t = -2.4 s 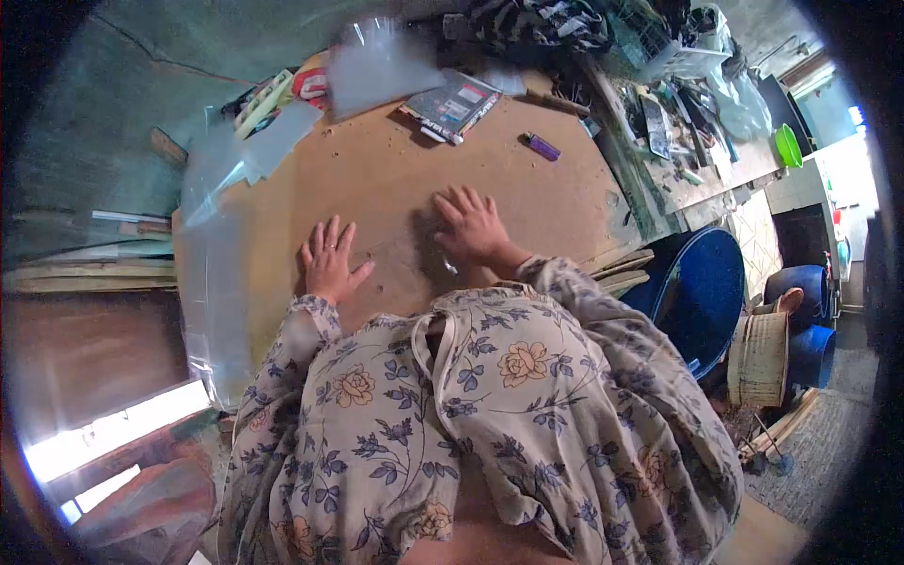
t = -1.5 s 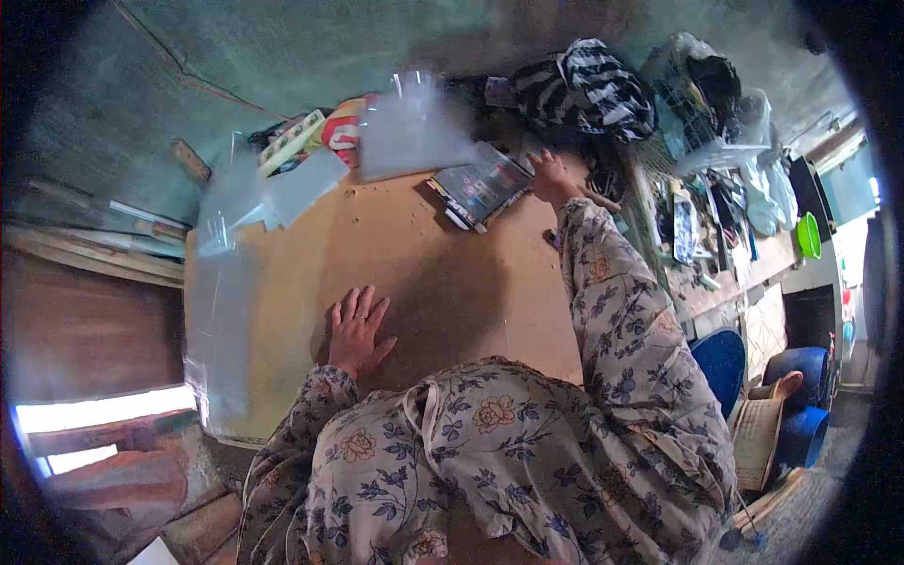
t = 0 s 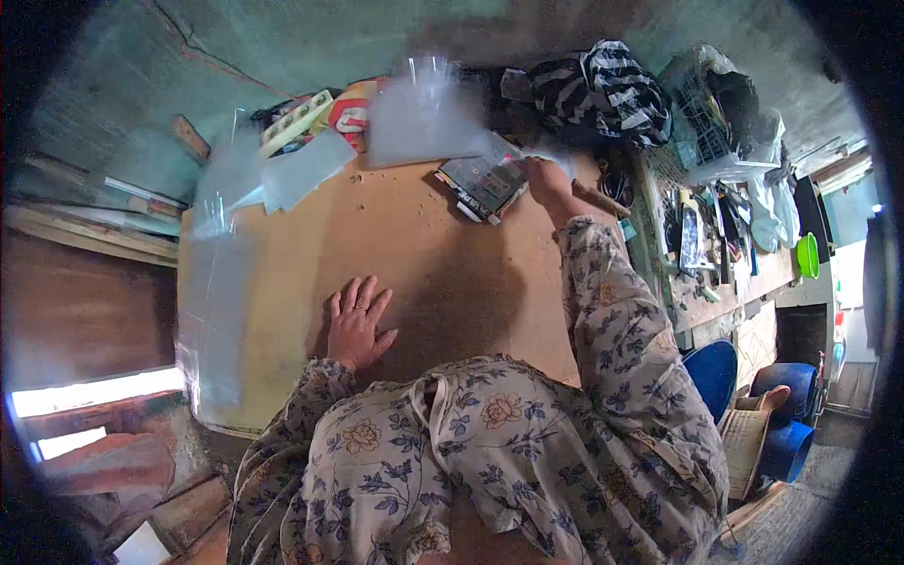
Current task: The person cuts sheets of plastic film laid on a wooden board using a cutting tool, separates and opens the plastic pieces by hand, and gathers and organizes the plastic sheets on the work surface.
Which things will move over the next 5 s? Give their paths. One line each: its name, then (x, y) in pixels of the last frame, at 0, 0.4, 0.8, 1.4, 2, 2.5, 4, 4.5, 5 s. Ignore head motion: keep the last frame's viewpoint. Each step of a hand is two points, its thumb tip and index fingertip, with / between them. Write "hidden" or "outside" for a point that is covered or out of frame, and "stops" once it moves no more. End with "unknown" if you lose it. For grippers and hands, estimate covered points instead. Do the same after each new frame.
small clear plastic piece: (544, 158) (544, 149) (567, 130) (468, 239) (461, 299) (447, 295) stops
left hand: (392, 332)/(385, 292) (392, 328)/(386, 290) (390, 328)/(385, 287) (450, 265)/(449, 264) (415, 279)/(419, 275) (410, 286)/(402, 257) (453, 308)/(458, 275) stops
right hand: (529, 170)/(527, 166) (549, 136)/(558, 140) (588, 115)/(592, 114) (479, 239)/(493, 241) (512, 287)/(519, 284) (535, 289)/(551, 281) (483, 344)/(487, 311) (487, 342)/(490, 315) (489, 342)/(493, 316)

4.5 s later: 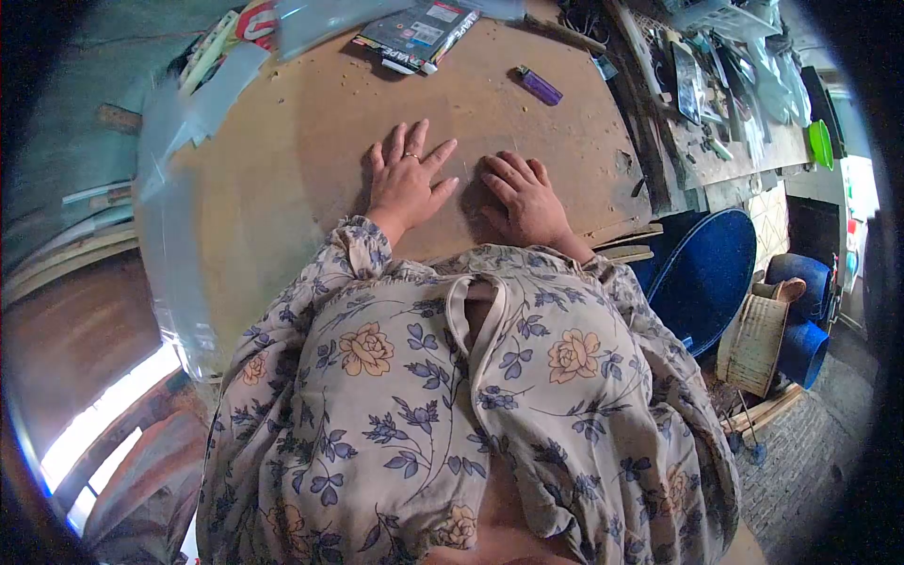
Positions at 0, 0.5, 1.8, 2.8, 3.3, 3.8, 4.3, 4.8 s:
small dark cutting blade: (637, 186) (637, 186) (648, 178) (471, 167) (559, 151) (559, 155) (597, 144) (626, 148)
left hand: (447, 179)/(452, 141) (447, 179)/(449, 139) (454, 179)/(453, 139) (443, 185)/(450, 139) (453, 178)/(450, 136) (452, 178)/(459, 144) (311, 198)/(286, 186) (400, 229)/(390, 192)
right hand: (490, 207)/(487, 175) (492, 208)/(491, 177) (640, 172)/(643, 172) (487, 172)/(485, 166) (562, 162)/(565, 160) (563, 160)/(567, 158) (601, 147)/(604, 145) (627, 151)/(630, 150)

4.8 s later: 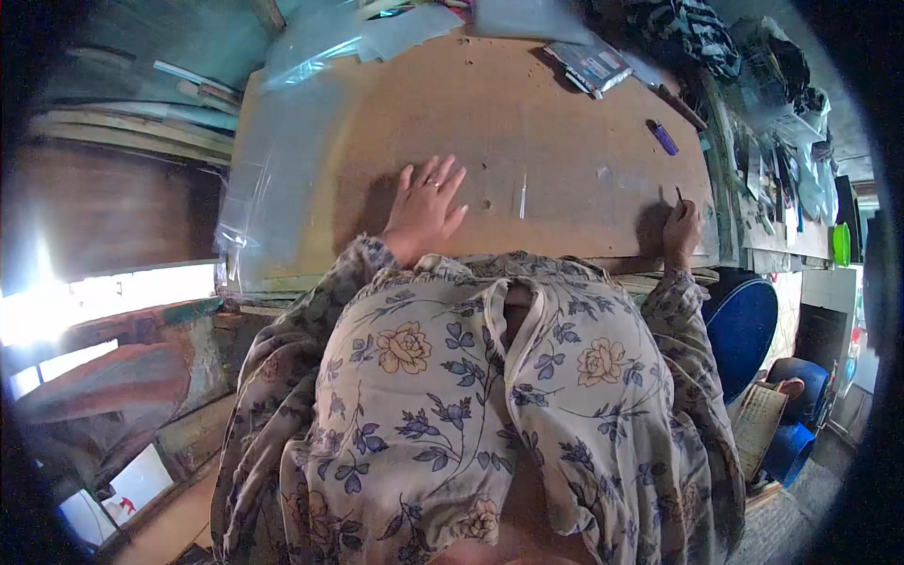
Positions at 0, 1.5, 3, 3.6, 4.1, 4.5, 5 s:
small dark cutting blade: (679, 196) (682, 205) (686, 210) (690, 214) (521, 137) (428, 155) (425, 162)
left hand: (459, 208)/(460, 171) (446, 159)/(435, 161) (385, 180)/(392, 148) (394, 184)/(400, 151) (392, 187)/(395, 151) (408, 190)/(416, 152) (407, 192)/(414, 156)
right hand: (679, 201)/(681, 203) (683, 213)/(685, 213) (687, 223)/(690, 224) (692, 223)/(694, 227) (544, 159)/(538, 150) (456, 166)/(458, 162) (452, 174)/(453, 168)

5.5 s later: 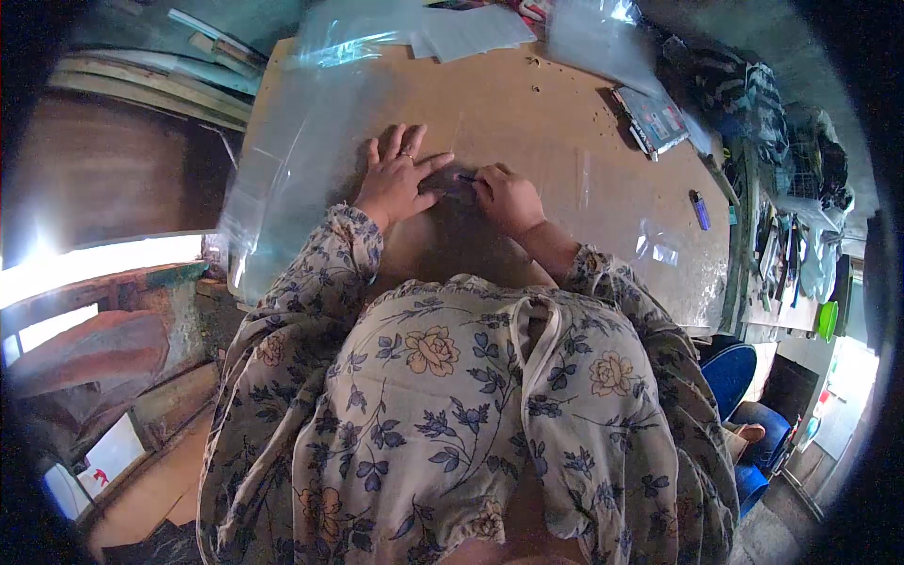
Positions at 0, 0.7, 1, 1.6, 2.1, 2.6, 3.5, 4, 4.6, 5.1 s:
small dark cutting blade: (468, 178) (465, 178) (531, 155) (695, 275) (694, 279) stops
long clear plastic sheet: (558, 212) (558, 212) (558, 212) (558, 212) (583, 213) (547, 181) (234, 124) (284, 151) (240, 133) (274, 154)
left hand: (434, 193)/(449, 157) (431, 192)/(448, 155) (433, 187)/(445, 151) (403, 187)/(422, 151) (451, 201)/(463, 188) (512, 152)/(504, 147) (153, 153)/(152, 152) (232, 224)/(230, 216) (159, 188)/(152, 181) (221, 234)/(217, 226)
right hand: (479, 184)/(482, 179) (472, 182)/(476, 177) (535, 172)/(537, 167) (696, 275)/(692, 280) (693, 279)/(694, 283) (539, 214)/(569, 157) (297, 14)/(295, 11) (327, 66)/(323, 63) (284, 49)/(285, 43) (324, 90)/(323, 78)

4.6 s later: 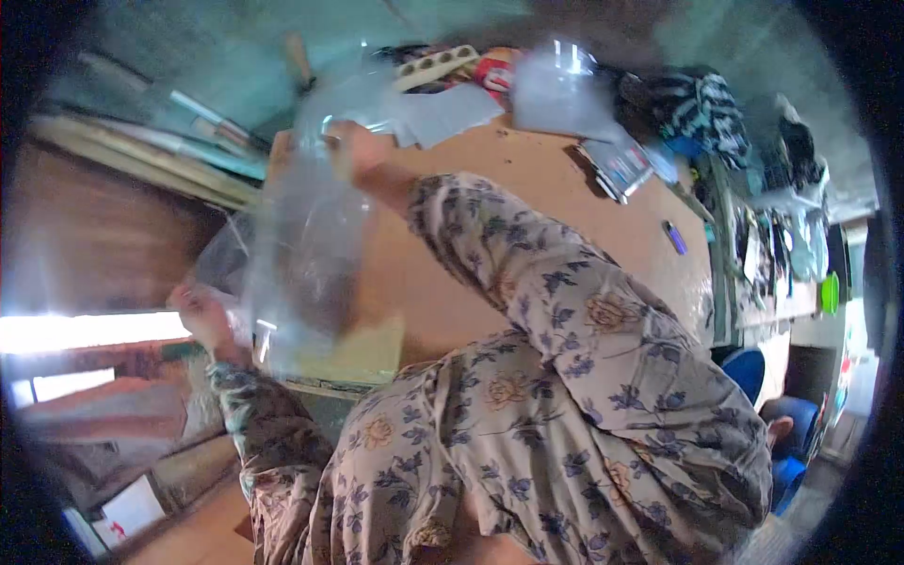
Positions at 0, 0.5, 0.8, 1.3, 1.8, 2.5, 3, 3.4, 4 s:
long clear plastic sheet: (275, 233) (306, 253) (306, 249) (301, 210) (301, 210) hidden hidden hidden hidden
stack of clear plastic sheets: (308, 261) (308, 261) (308, 261) (308, 261) (299, 227) (326, 237) (336, 279) (329, 264) (329, 264)
left hand: (197, 290)/(188, 282) (268, 339)/(262, 331) (298, 339)/(273, 313) (371, 303)/(349, 262) (322, 247)/(292, 228) (285, 266)/(270, 255) (279, 269)/(272, 264) (270, 274)/(264, 280) (272, 269)/(273, 276)
right hand: (327, 148)/(326, 141) (360, 189)/(355, 176) (406, 221)/(379, 187) (584, 322)/(598, 294) (580, 333)/(595, 302) (492, 252)/(486, 211) (326, 219)/(301, 205) (326, 185)/(327, 181) (352, 174)/(335, 177)

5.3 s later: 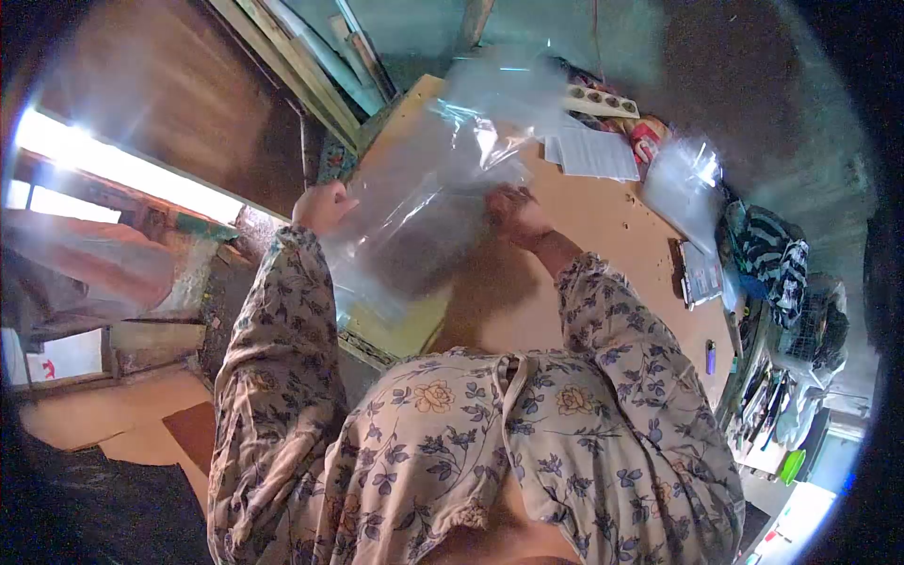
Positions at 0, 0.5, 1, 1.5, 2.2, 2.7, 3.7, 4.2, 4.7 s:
stack of clear plastic sheets: (417, 212) (426, 207) (429, 207) (431, 209) (429, 216) (428, 234) (521, 236) (504, 298) (534, 283)
left hand: (353, 202)/(343, 201) (386, 182)/(377, 180) (374, 187)/(347, 163) (381, 185)/(360, 176) (397, 205)/(387, 190) (388, 222)/(398, 223) (456, 200)/(458, 182) (512, 259)/(513, 254) (450, 214)/(467, 203)
right hand: (493, 215)/(489, 198) (455, 213)/(461, 178) (489, 214)/(499, 193) (468, 243)/(463, 241) (449, 241)/(451, 235) (486, 258)/(500, 250) (624, 228)/(649, 202) (596, 316)/(606, 271) (575, 279)/(576, 266)

